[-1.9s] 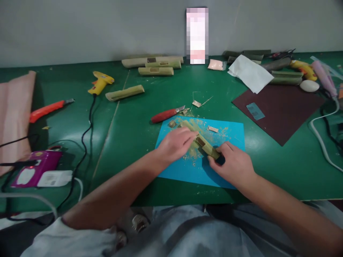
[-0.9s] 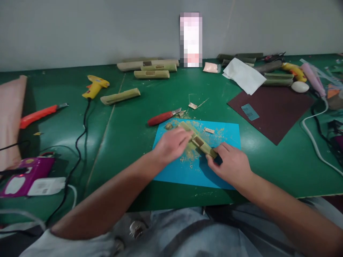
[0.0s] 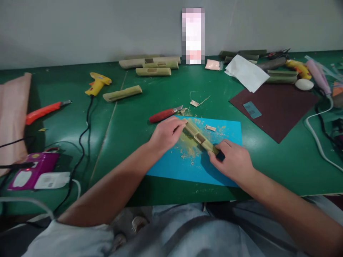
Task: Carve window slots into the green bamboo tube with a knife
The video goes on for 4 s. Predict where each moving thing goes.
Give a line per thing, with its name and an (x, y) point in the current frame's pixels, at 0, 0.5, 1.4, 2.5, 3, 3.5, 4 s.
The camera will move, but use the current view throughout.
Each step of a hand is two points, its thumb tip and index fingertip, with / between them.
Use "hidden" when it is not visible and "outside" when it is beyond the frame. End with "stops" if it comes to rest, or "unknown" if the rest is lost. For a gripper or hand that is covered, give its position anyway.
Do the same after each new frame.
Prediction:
small thin scraper blade: (185, 123) (186, 122) (194, 135) (186, 123) (188, 125) stops

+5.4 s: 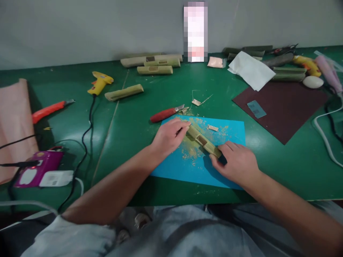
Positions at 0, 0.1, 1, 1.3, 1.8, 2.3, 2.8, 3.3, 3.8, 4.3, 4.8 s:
green bamboo tube with window slot: (203, 140) (202, 140) (203, 136) (202, 135) (201, 136) (202, 136) (200, 135) (201, 135) (201, 134) (199, 133) (199, 131)
small thin scraper blade: (190, 124) (187, 122) (190, 122) (188, 118) (195, 130) (201, 134) (184, 114) (186, 117) (208, 142) (198, 128) (202, 134)
left hand: (187, 125)/(191, 124) (185, 123)/(189, 122) (188, 124)/(191, 121) (190, 123)/(192, 122) (194, 130)/(197, 129) (196, 131)/(199, 132) (190, 124)/(192, 125) (193, 128)/(195, 130) (200, 140)/(204, 138) (197, 130)/(200, 128) (204, 143)/(208, 141)

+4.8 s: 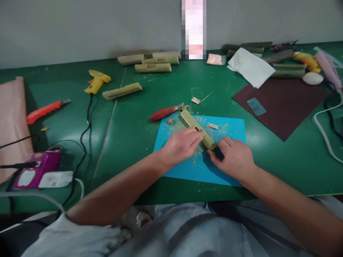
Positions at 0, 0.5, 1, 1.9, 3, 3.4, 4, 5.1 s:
green bamboo tube with window slot: (199, 130) (199, 129) (199, 129) (200, 129) (201, 127) (200, 128) (201, 127) (194, 113)
small thin scraper blade: (202, 133) (205, 134) (210, 145) (207, 140) (206, 132) (209, 141) (207, 135) (192, 126)
left hand: (205, 143)/(208, 140) (206, 146)/(211, 143) (207, 149)/(211, 146) (205, 146)/(210, 144) (207, 145)/(212, 143) (207, 145)/(212, 143) (207, 146)/(211, 145) (190, 130)/(195, 128)
right hand: (211, 151)/(219, 151) (211, 150)/(218, 150) (211, 150)/(219, 150) (211, 149)/(219, 151) (212, 150)/(218, 149) (211, 150)/(218, 149) (211, 151)/(218, 150) (203, 137)/(214, 131)

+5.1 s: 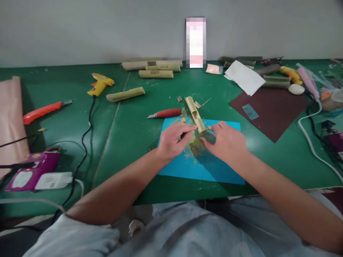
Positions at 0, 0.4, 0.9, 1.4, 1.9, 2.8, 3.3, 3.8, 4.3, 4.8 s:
green bamboo tube with window slot: (196, 116) (196, 116) (199, 122) (199, 124) (198, 123) (198, 125) (197, 125) (197, 125) (197, 128) (199, 128)
small thin scraper blade: (196, 127) (194, 124) (200, 125) (204, 129) (206, 134) (203, 130) (202, 131) (205, 134) (209, 140) (204, 138)
left hand: (193, 131)/(198, 129) (192, 128)/(196, 125) (199, 129)/(202, 126) (202, 131)/(206, 128) (204, 138)/(208, 137) (204, 139)/(207, 138) (204, 138)/(207, 139) (205, 139)/(208, 139) (204, 142)/(208, 141) (201, 139)/(205, 136)
right hand: (204, 138)/(214, 133) (201, 132)/(208, 131) (209, 139)/(216, 136) (207, 142)/(213, 138) (208, 141)/(213, 140) (205, 145)/(213, 144) stops

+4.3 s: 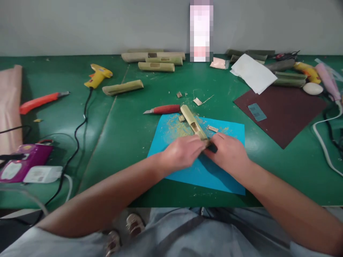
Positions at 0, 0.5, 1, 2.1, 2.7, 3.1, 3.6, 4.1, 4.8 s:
small thin scraper blade: (207, 141) (202, 138) (201, 131) (201, 135) (205, 142) (202, 134) (206, 140) (205, 140) (201, 130)

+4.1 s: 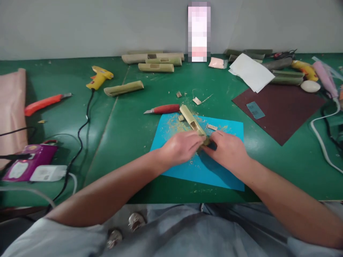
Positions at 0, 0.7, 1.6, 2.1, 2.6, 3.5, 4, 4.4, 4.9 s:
small thin scraper blade: (204, 138) (201, 128) (203, 135) (204, 136) (207, 138) (204, 133) (207, 139) (202, 127) (201, 128)

